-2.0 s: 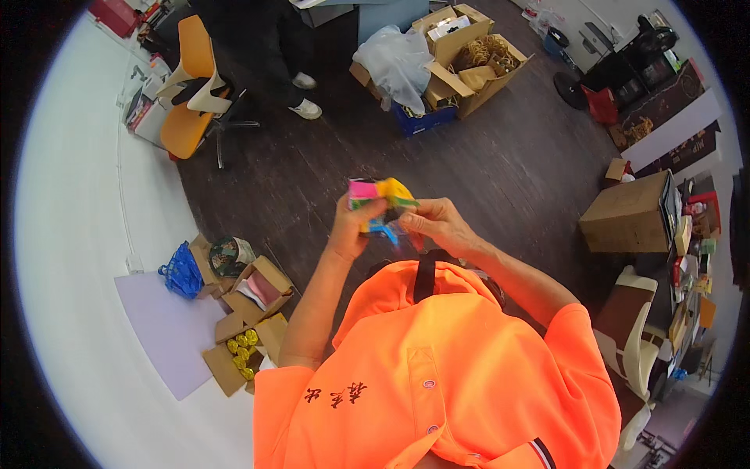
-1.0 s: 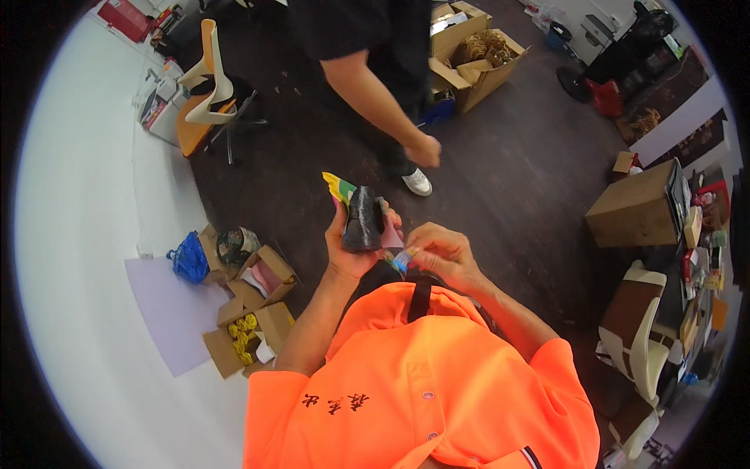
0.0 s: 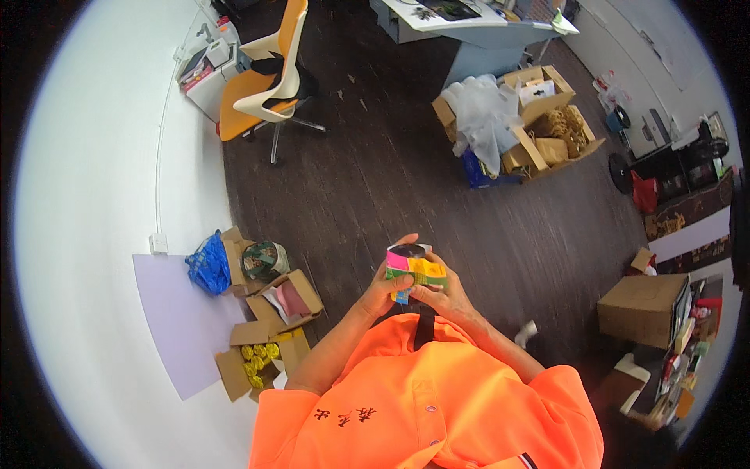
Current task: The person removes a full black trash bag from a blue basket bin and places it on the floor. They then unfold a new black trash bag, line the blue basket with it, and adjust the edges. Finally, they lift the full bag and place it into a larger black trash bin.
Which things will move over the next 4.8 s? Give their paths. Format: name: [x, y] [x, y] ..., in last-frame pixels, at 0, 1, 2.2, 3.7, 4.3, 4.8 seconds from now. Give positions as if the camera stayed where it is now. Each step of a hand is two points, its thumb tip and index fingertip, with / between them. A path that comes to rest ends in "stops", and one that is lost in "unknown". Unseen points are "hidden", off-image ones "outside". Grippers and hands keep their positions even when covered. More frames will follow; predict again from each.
roll of black trash bags: [408, 253] [362, 27] outside outside outside outside
colorful paper wrapper: [415, 271] [349, 39] hidden hidden hidden hidden
left hand: [410, 278]/[414, 239] [350, 34]/[352, 29] outside outside outside outside
right hand: [412, 288]/[419, 255] [366, 28]/[374, 17] outside outside outside outside

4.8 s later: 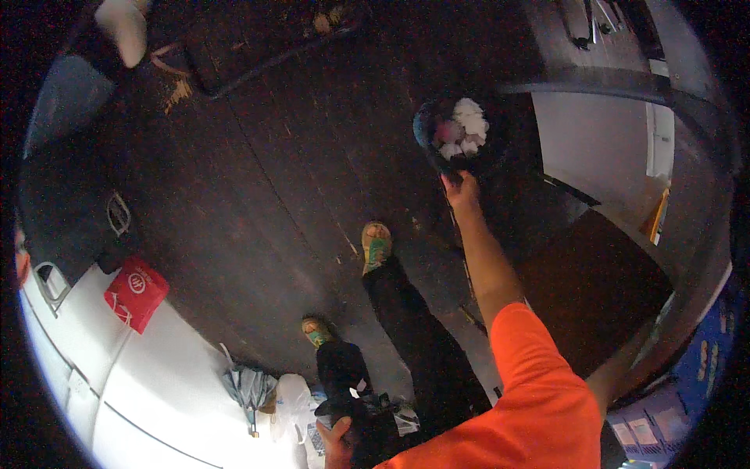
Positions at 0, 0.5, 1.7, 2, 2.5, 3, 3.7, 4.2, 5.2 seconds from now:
roll of black trash bags: [340, 420] [302, 441] hidden hidden hidden hidden hidden outside [523, 458]
colorful paper wrapper: hidden hidden outside outside outside [525, 464] [535, 466] [540, 468] [533, 454]
blue basket bin with black liner: [459, 132] [374, 238] outside outside outside [516, 468] outside [536, 468] [531, 456]
pink and white bottle: [448, 132] [358, 252] hidden hidden outside outside [492, 468] [487, 458] [491, 459]
left hand: [347, 420]/[336, 401] [317, 449]/[294, 427] outside outside outside [510, 467]/outside outside outside [522, 457]/[525, 458]
right hand: [461, 167]/[456, 165] [405, 280]/[414, 269] outside [444, 468]/[446, 466] outside outside [498, 461]/[495, 461] [491, 453]/[489, 451] [489, 458]/[488, 457]

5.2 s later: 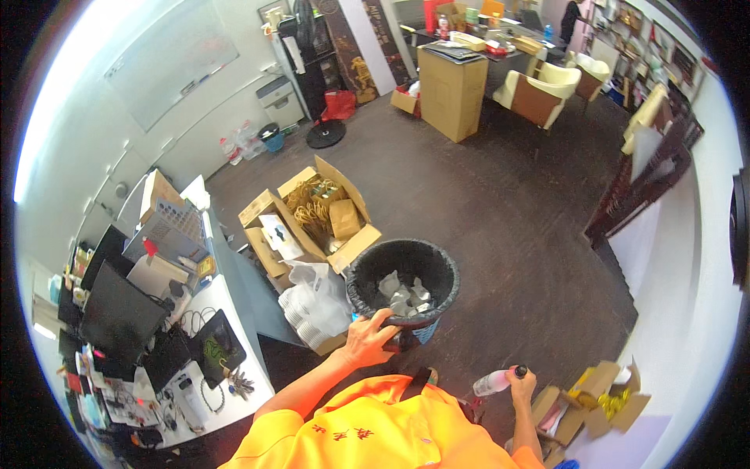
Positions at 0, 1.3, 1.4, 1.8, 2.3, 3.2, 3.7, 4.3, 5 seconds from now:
roll of black trash bags: [398, 340] [374, 104] [361, 103] [314, 90] [259, 92] [239, 130] [241, 120] [238, 128] [240, 142]
colorful paper wrapper: [355, 318] [346, 109] [335, 109] [293, 98] [244, 98] hidden hidden hidden hidden
blue basket bin with black liner: [403, 287] [354, 98] [342, 100] [298, 91] [260, 97] [254, 123] [256, 120] [253, 122] [243, 135]
pink and white bottle: [497, 381] [392, 83] [378, 84] [322, 76] [278, 90] [269, 117] [275, 119] [269, 118] [261, 127]
left hand: [393, 348]/[398, 328] [373, 108]/[367, 101] [361, 105]/[355, 100] [313, 92]/[309, 89] [259, 94]/[255, 91] [242, 126]/[241, 133] [245, 117]/[243, 123] [241, 124]/[239, 133] [242, 140]/[242, 145]
right hand: [509, 373]/[513, 370] [383, 96]/[369, 90] [368, 97]/[360, 93] [315, 86]/[312, 83] [267, 93]/[269, 92] [265, 114]/[269, 117] [271, 118]/[273, 122] [264, 119]/[269, 123] [253, 132]/[252, 132]

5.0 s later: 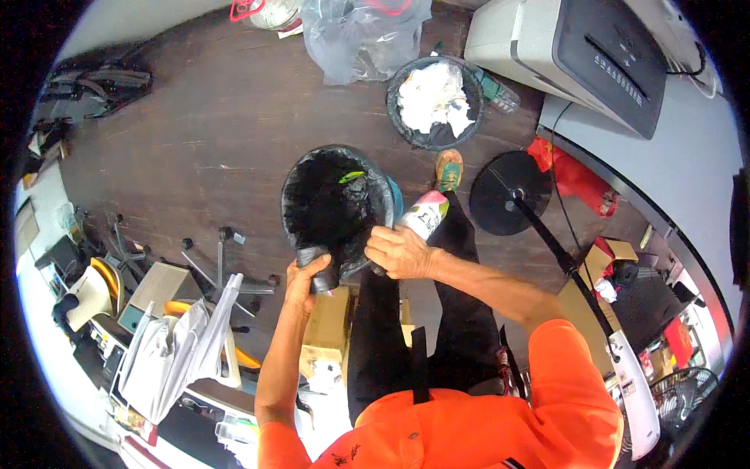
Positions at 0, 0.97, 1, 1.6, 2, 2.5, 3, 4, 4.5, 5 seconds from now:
roll of black trash bags: [318, 267] [340, 236] [339, 236] [361, 268] [296, 209] [310, 198] [327, 208] [389, 180] [385, 212] [372, 246]
colorful paper wrapper: hidden [378, 255] [378, 255] [287, 225] [256, 213] [278, 208] [293, 199] [365, 215] [407, 225] [361, 261]
blue basket bin with black liner: [340, 209] [425, 156] [416, 159] [364, 188] [287, 162] [279, 155] [284, 164] stops
pink and white bottle: [422, 219] [492, 185] [488, 188] [430, 222] [405, 181] [444, 99] [514, 120] [480, 146] stops
left hand: [327, 258]/[321, 252] [328, 239]/[334, 200] [330, 237]/[335, 200] [358, 279]/[365, 251] [292, 220]/[289, 200] [311, 208]/[303, 191] [333, 219]/[318, 197] [404, 181]/[396, 173] [387, 207]/[391, 193] [344, 232]/[373, 208]
right hand: [382, 261]/[377, 255] [501, 122]/[489, 124] [495, 124]/[484, 126] [385, 241]/[390, 226] [401, 174]/[407, 155] [439, 101]/[445, 93] [538, 118]/[537, 114] [488, 116]/[508, 100] [423, 206]/[413, 177] [419, 270]/[413, 265]

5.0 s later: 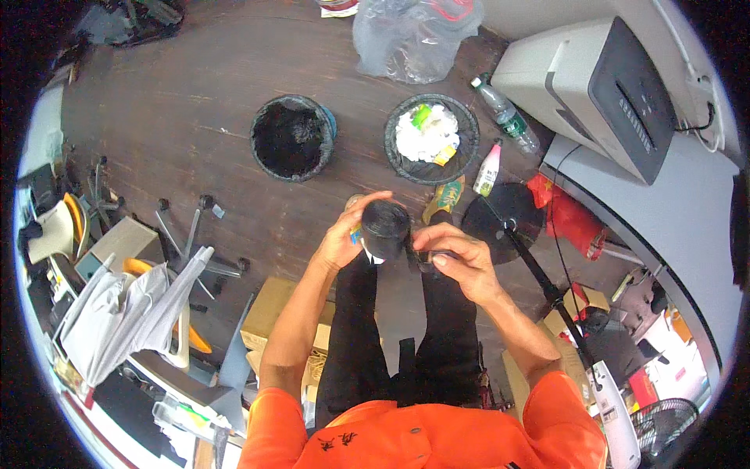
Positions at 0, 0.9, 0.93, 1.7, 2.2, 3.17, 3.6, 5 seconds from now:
roll of black trash bags: [384, 227] [374, 226] [377, 224] [400, 233] [368, 238] [379, 241] [392, 252] [343, 220]
colorful paper wrapper: [364, 245] [387, 263] [389, 261] [367, 241] [373, 273] [380, 283] [383, 292] [347, 261]
left hand: [356, 208]/[387, 193] [348, 223]/[393, 207] [357, 224]/[394, 208] [395, 250]/[378, 222] [361, 239]/[381, 223] [368, 239]/[391, 222] [383, 262]/[414, 227] [328, 208]/[341, 207]
right hand: [436, 260]/[428, 255] [539, 245]/[530, 266] [539, 249]/[530, 270] [407, 257]/[421, 242] [459, 260]/[452, 242] [451, 267]/[440, 252] [428, 284]/[423, 271] [489, 254]/[481, 250]

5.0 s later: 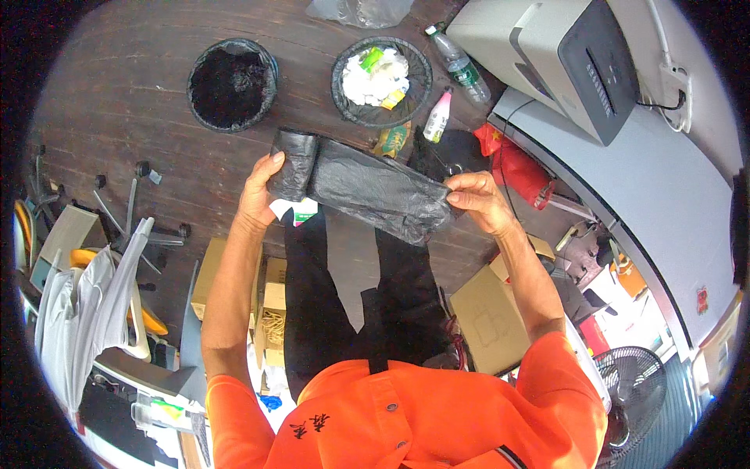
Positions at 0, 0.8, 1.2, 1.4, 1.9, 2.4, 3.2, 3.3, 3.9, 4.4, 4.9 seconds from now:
roll of black trash bags: [293, 165] [309, 159] [309, 221] [318, 213] [336, 255] [270, 394] [277, 397] [281, 404] [279, 429] [287, 448] [307, 457]
colorful paper wrapper: [298, 211] [313, 240] [326, 263] [296, 260] [300, 259] [251, 397] hidden hidden hidden [309, 468] outside
left hand: [275, 154]/[288, 153] [302, 167]/[291, 142] [308, 235]/[315, 183] [325, 229]/[315, 187] [330, 281]/[315, 232] [268, 397]/[258, 382] [291, 409]/[267, 388] [298, 417]/[273, 397] [289, 439]/[267, 415] [294, 461]/[284, 434] outside/[295, 440]
right hand: [450, 198]/[441, 194] [441, 327]/[423, 321] [415, 189]/[397, 181] [360, 197]/[338, 194] [336, 244]/[341, 210] [295, 403]/[243, 373] [319, 463]/[308, 460] outside [311, 449]/[304, 436] [276, 435]/[280, 423] outside

